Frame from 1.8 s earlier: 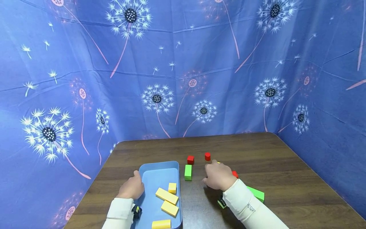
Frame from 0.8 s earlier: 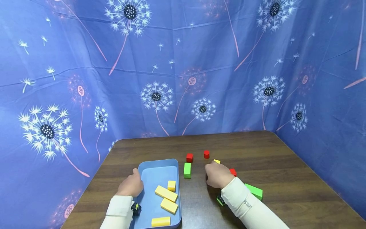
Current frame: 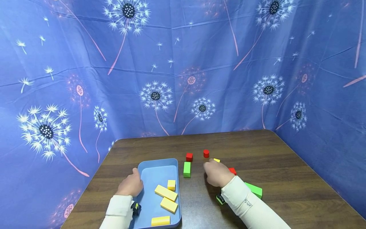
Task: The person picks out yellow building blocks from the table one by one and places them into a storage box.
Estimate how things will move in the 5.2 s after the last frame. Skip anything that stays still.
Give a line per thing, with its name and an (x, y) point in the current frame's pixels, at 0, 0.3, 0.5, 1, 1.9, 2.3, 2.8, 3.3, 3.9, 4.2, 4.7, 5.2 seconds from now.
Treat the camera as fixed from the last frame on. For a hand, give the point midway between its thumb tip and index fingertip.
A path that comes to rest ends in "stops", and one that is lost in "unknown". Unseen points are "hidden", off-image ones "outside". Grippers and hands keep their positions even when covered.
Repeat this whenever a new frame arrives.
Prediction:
yellow cylinder block: hidden hidden hidden hidden (194, 173) (190, 174) (185, 182) (184, 185) (181, 188) (180, 188) (177, 189) (173, 190)
right hand: (214, 177) (211, 175) (209, 174) (203, 170) (195, 176) (191, 179) (185, 189) (186, 190) (186, 190) (184, 192) (182, 193) (177, 195)

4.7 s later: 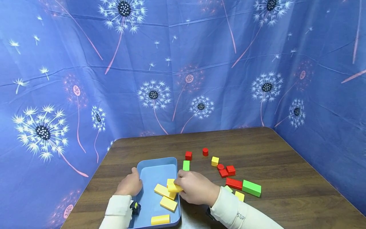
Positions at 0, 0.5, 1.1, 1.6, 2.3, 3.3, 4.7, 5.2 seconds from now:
yellow cylinder block: (176, 188) (172, 189) stops
right hand: (181, 192) (176, 194) (173, 193) (176, 194) (176, 190) (184, 184) (208, 165) (210, 168)

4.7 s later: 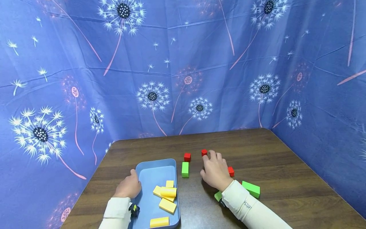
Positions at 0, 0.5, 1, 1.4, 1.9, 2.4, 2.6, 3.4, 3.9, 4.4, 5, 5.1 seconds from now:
yellow cube block: (213, 162) (213, 162) (213, 162) (213, 162) hidden hidden hidden (205, 166) (203, 167) stops
right hand: (207, 166) (209, 169) (210, 175) (211, 176) (211, 170) (213, 169) (213, 169) (211, 169) (206, 170) (206, 169) (205, 166) (205, 166)

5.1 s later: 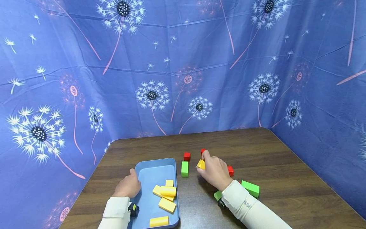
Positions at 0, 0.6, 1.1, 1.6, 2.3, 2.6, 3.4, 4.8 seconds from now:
yellow cube block: (201, 165) (195, 164) (191, 163) (185, 160) (177, 162) (174, 167) (174, 171) (179, 168)
right hand: (204, 166) (197, 170) (191, 165) (185, 156) (178, 163) (175, 171) (175, 173) (182, 169)

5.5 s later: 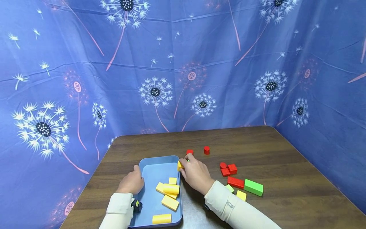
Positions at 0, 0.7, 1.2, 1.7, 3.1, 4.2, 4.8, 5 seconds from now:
yellow cube block: (180, 166) (172, 171) (172, 172) stops
right hand: (182, 168) (175, 173) (177, 175) (177, 176) (183, 179) (210, 184) (219, 192) (220, 193)

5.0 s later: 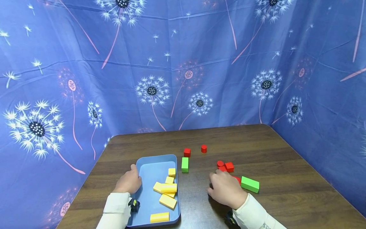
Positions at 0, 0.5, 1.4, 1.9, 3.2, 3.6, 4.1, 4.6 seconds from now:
light green flat block: hidden hidden hidden (208, 180) (205, 175) (206, 173) (207, 175) (204, 171)
right hand: (218, 191) (220, 193) (208, 183) (209, 182) (206, 175) (207, 175) (204, 176) (205, 170)

